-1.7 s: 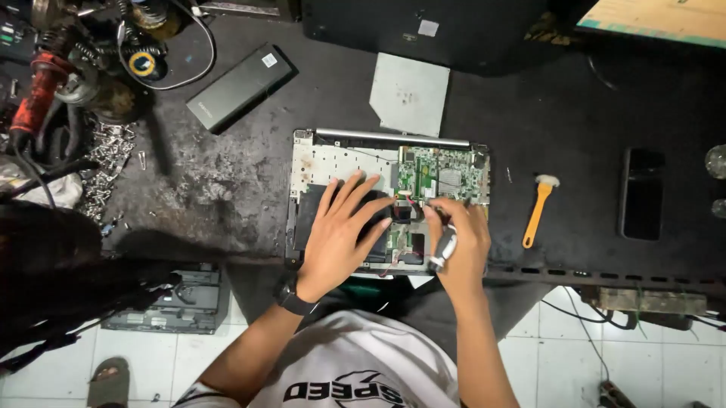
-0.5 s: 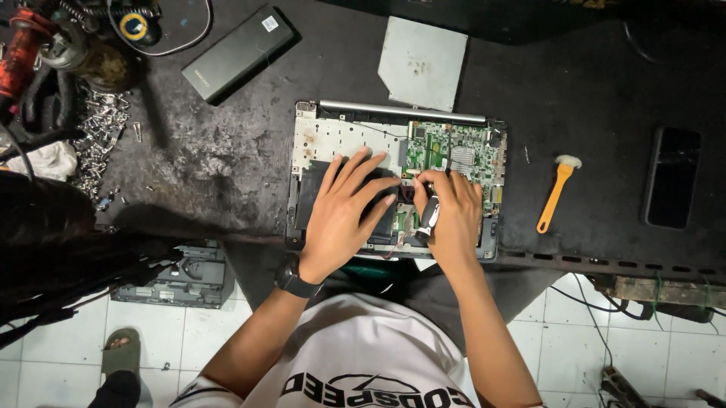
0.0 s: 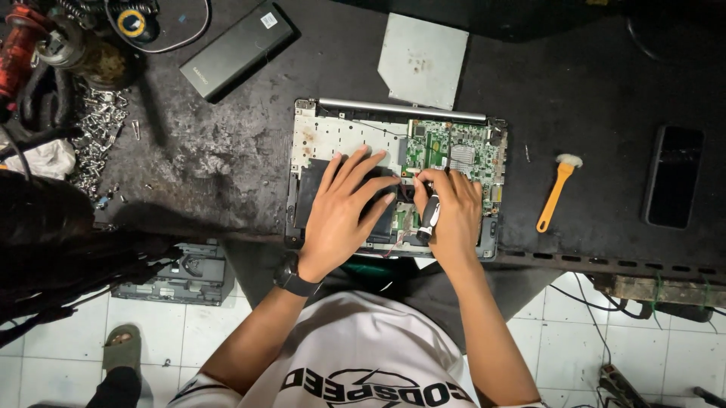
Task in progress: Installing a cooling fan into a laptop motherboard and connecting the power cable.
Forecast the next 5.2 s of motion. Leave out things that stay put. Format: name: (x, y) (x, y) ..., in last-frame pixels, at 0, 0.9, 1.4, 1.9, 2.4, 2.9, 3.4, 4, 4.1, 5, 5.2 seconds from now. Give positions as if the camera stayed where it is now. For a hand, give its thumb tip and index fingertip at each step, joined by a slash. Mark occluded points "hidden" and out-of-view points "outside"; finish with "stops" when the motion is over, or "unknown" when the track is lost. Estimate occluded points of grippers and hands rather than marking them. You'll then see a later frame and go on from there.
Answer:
black and white screwdriver: (430, 214) (429, 215) (430, 221) (458, 266) (525, 296) (538, 260) (518, 222) stops
flat black laptop battery: (345, 204) (345, 204) (345, 204) (345, 204) (349, 208) (342, 222) (336, 203) (371, 182) (375, 179) (409, 207) (406, 210)
orange-handled brush: (556, 192) (556, 192) (556, 192) (556, 192) (556, 192) (556, 192) (556, 192) (571, 205) (579, 234) (428, 210) (428, 203)
left hand: (393, 196)/(398, 181) (392, 195)/(397, 181) (392, 196)/(398, 180) (356, 183)/(361, 159) (348, 170)/(343, 167) (339, 184)/(346, 165) (305, 168)/(312, 181) (342, 187)/(362, 162) (367, 211)/(367, 169) (409, 239)/(407, 195) (364, 199)/(401, 190)
right hand: (416, 180)/(421, 183) (416, 180)/(420, 184) (416, 187)/(422, 188) (447, 178)/(443, 168) (513, 213)/(519, 204) (542, 223)/(526, 185) (566, 199)/(582, 198) (583, 212)/(592, 218) (609, 229)/(613, 236) (436, 204)/(429, 207) (431, 195)/(421, 192)

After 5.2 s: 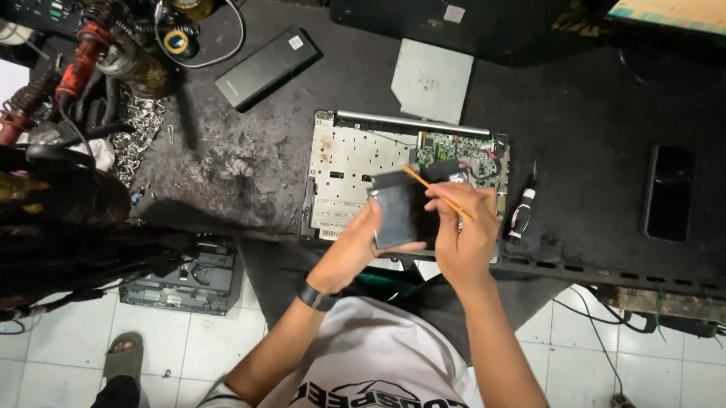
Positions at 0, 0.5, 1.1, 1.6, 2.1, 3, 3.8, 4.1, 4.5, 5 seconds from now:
flat black laptop battery: (415, 207) (405, 205) (395, 200) (382, 183) (392, 195) (414, 224) (392, 234) (391, 231) (383, 226) (393, 234)
orange-handled brush: (437, 194) (392, 227) (460, 192) (496, 237) (416, 277) (381, 280) (388, 286) (397, 282) (463, 231) (441, 203)
left hand: (377, 196)/(410, 191) (346, 187)/(387, 201) (340, 174)/(386, 185) (317, 172)/(365, 169) (369, 224)/(414, 215) (335, 182)/(415, 196) (345, 179)/(408, 189) (346, 182)/(400, 189) (333, 176)/(386, 176) (358, 206)/(366, 202)
right hand: (439, 193)/(429, 191) (407, 238)/(393, 249) (479, 206)/(466, 216) (520, 211)/(490, 213) (377, 251)/(412, 276) (358, 274)/(357, 266) (371, 290)/(370, 296) (375, 288)/(388, 278) (453, 222)/(452, 225) (445, 195)/(434, 208)

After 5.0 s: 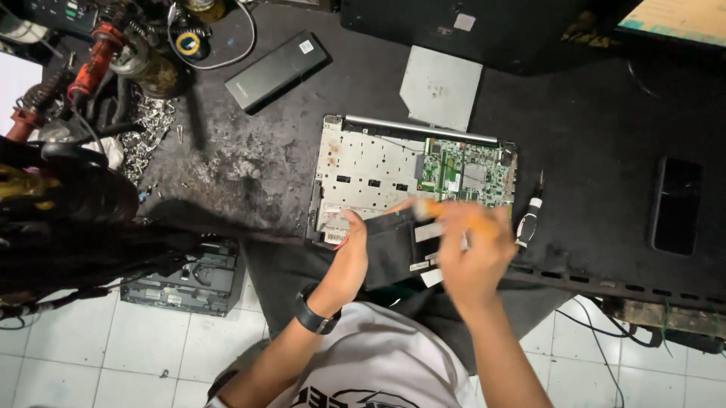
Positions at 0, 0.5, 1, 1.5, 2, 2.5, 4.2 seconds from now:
flat black laptop battery: (403, 244) (408, 263) (420, 205) (449, 46) (447, 32) (438, 98) (438, 98)
orange-handled brush: (456, 216) (553, 238) (501, 192) (485, 7) outside (608, 205) (585, 217)
left hand: (369, 215)/(376, 211) (387, 207)/(421, 226) (391, 226)/(396, 180) (390, 215)/(400, 204) (370, 206)/(385, 193) (372, 199)/(379, 190) (435, 287)/(437, 287)
right hand: (457, 207)/(445, 220) (553, 223)/(526, 250) (456, 201)/(501, 219) (470, 30)/(500, 37) (475, 7)/(489, 2) (610, 184)/(576, 185) (615, 205)/(569, 204)

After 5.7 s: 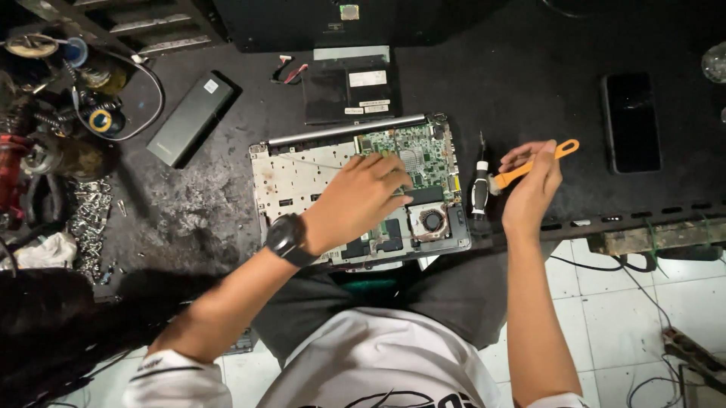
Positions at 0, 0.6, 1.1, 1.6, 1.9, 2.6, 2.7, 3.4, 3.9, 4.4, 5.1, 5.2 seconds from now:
black and white screwdriver: (480, 189) (480, 189) (480, 189) (480, 189) (480, 189) (480, 189) (480, 189) (477, 189) (500, 193) (508, 196) (474, 209) (486, 218)
orange-handled brush: (531, 167) (533, 165) (532, 167) (534, 166) (534, 167) (534, 154) (537, 148) (508, 133) stops
thin black antenna wire: (319, 165) (317, 172) (311, 171) (301, 159) (224, 154) stops
left hand: (404, 197)/(402, 186) (392, 190)/(394, 181) (393, 188)/(393, 183) (387, 175)/(383, 175) (142, 65)/(117, 69) (327, 214)/(325, 180) (327, 213)/(326, 181) (329, 210)/(330, 186) (329, 208)/(330, 186) (331, 214)/(331, 190) (360, 182)/(367, 178) (342, 146)/(346, 137)
right hand: (553, 145)/(515, 156) (554, 145)/(518, 156) (553, 145)/(516, 157) (553, 147)/(519, 157) (553, 147)/(520, 159) (553, 134)/(535, 137) (548, 124)/(543, 119) (470, 205)/(490, 210) (514, 205)/(522, 201) (529, 208)/(521, 200) (501, 221)/(486, 213) (521, 216)/(496, 215)

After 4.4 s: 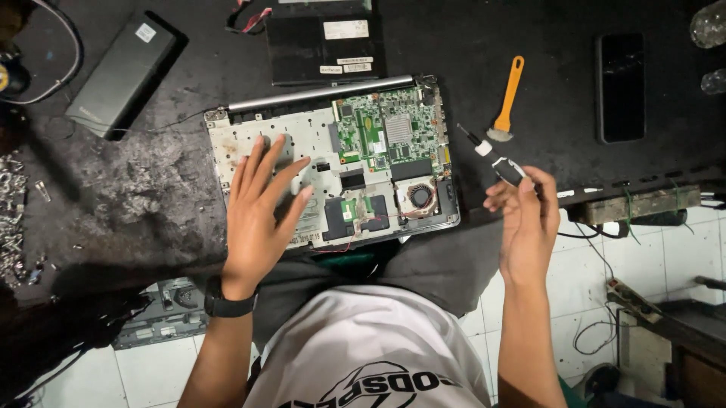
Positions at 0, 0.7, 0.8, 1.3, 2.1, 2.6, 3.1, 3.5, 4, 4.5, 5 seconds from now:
black and white screwdriver: (505, 168) (473, 183) (484, 192) (491, 213) (488, 214) (485, 211) (471, 213) stops
left hand: (313, 192)/(312, 164) (350, 156)/(357, 151) (325, 113)/(329, 101) (304, 86)/(290, 51) (323, 195)/(320, 160) (322, 195)/(319, 159) (322, 195)/(319, 160) (322, 195)/(319, 160) (321, 195)/(318, 160) (320, 196)/(317, 160) (324, 197)/(319, 166)
right hand: (528, 182)/(519, 173) (502, 196)/(485, 188) (521, 191)/(494, 189) (534, 199)/(497, 200) (484, 212)/(521, 210) (482, 210)/(515, 208) (452, 210)/(492, 207) (463, 220)/(480, 223) (456, 215)/(486, 215) (457, 215)/(496, 210) (448, 219)/(497, 207)

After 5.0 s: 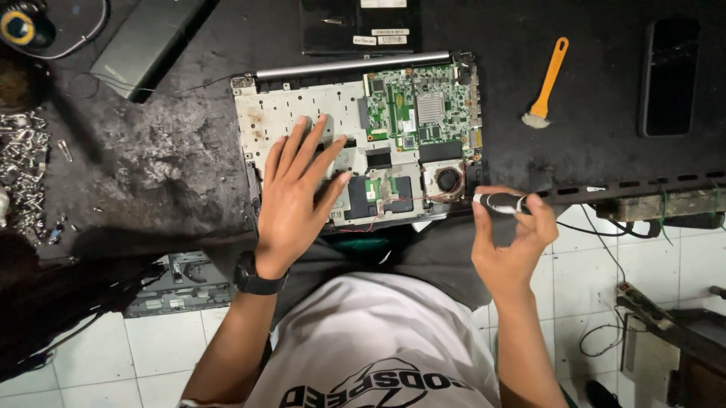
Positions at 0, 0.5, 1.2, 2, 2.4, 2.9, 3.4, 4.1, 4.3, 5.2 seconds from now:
black and white screwdriver: (499, 203) (501, 196) (501, 199) (526, 198) (522, 198) (508, 195) (503, 168) (391, 145) (437, 147) (558, 155)
left hand: (350, 175)/(346, 143) (350, 175)/(347, 143) (350, 176)/(346, 144) (349, 175)/(347, 149) (349, 174)/(347, 150) (348, 175)/(348, 151) (339, 184)/(340, 163) (328, 180)/(330, 174) (324, 176)/(327, 171) outside
right hand: (475, 206)/(533, 195) (474, 203)/(532, 184) (471, 207)/(531, 187) (495, 198)/(581, 185) (493, 198)/(577, 186) (485, 201)/(552, 178) (468, 181)/(552, 150) (366, 169)/(436, 117) (412, 163)/(496, 120) (531, 156)/(604, 143)

